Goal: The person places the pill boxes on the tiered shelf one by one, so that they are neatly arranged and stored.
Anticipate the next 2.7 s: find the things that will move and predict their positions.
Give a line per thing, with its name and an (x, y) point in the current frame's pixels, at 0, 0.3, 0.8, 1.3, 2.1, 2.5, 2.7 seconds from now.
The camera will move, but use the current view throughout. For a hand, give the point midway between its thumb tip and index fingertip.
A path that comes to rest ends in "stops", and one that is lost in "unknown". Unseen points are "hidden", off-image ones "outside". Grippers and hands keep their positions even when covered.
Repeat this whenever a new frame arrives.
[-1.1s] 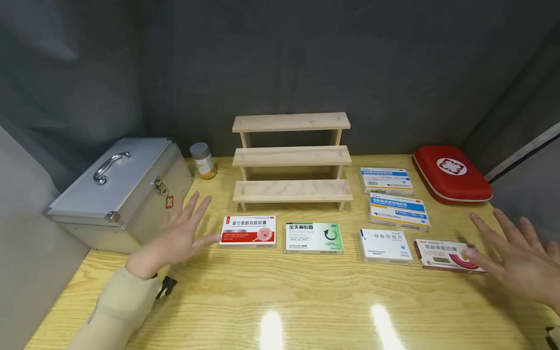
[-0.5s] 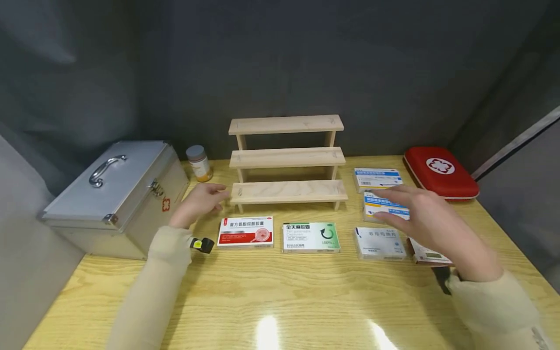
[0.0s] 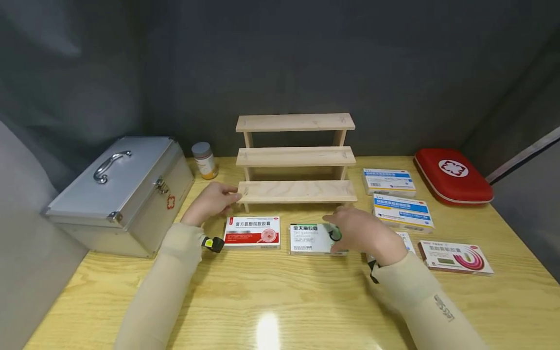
green and white pill box: (318, 238) (317, 238) (317, 237) (317, 238) (322, 224) (322, 202) (313, 167)
right hand: (334, 232) (333, 237) (333, 237) (333, 237) (339, 225) (339, 204) (332, 171)

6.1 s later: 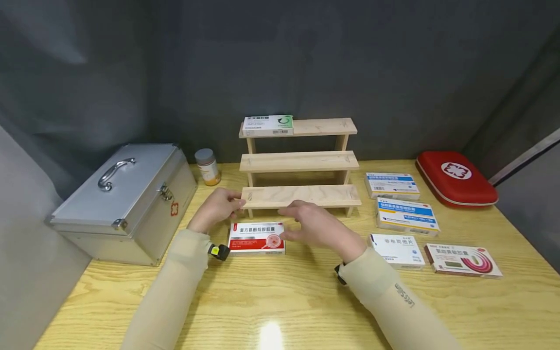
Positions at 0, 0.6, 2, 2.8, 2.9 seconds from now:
red and white pill box: (257, 237) (258, 237) (296, 225) (335, 169) (336, 160)
right hand: (287, 222) (280, 234) (318, 225) (356, 175) (358, 164)

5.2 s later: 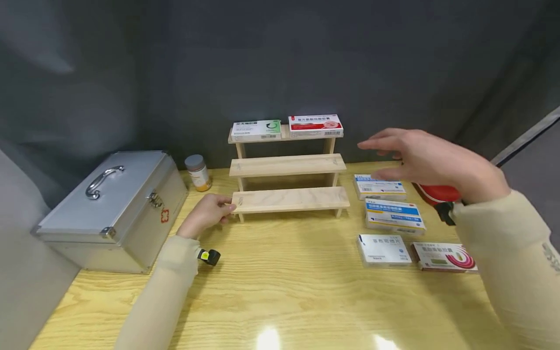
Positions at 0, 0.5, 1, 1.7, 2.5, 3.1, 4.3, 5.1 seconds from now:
small white pill box: (385, 250) (385, 250) (385, 250) (385, 248) (386, 248) (385, 248) (307, 183) (254, 160)
right hand: (372, 165) (385, 219) (389, 243) (388, 250) (389, 251) (388, 251) (320, 185) (269, 160)

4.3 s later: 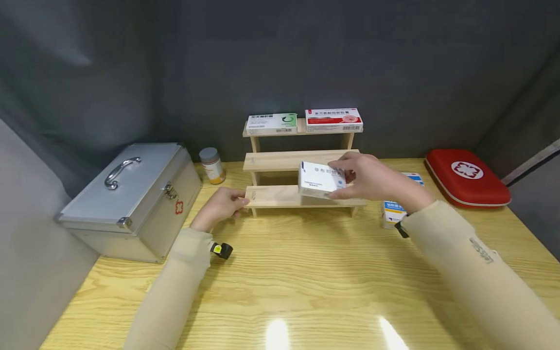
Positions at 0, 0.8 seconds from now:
small white pill box: (323, 180) (269, 155)
right hand: (336, 183) (283, 156)

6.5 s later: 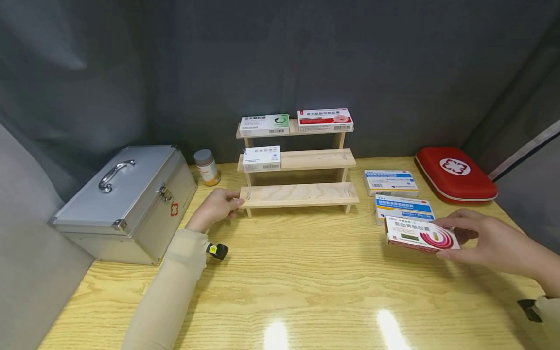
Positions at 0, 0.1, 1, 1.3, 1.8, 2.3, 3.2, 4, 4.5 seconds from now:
white pill box with magenta arcs: (422, 235) (414, 229) (346, 173) (330, 157) stops
right hand: (439, 240) (431, 235) (363, 175) (349, 161) (345, 157) (344, 158) (415, 189) (425, 213) (425, 215)

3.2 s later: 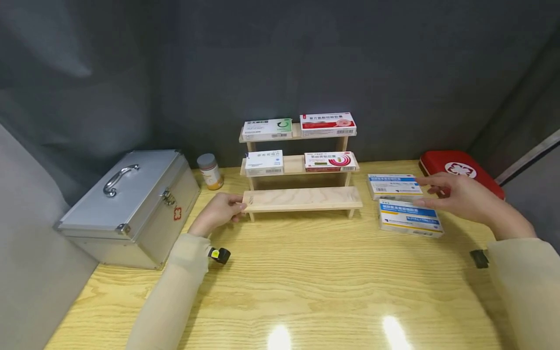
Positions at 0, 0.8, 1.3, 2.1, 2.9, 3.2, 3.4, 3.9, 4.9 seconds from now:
larger blue, white and yellow pill box: (410, 217) (411, 215) (412, 216) (413, 218) (401, 203) (382, 202) (365, 207) (319, 211) (270, 199)
right hand: (419, 193) (430, 217) (430, 219) (428, 221) (421, 208) (402, 208) (385, 211) (339, 211) (291, 196)

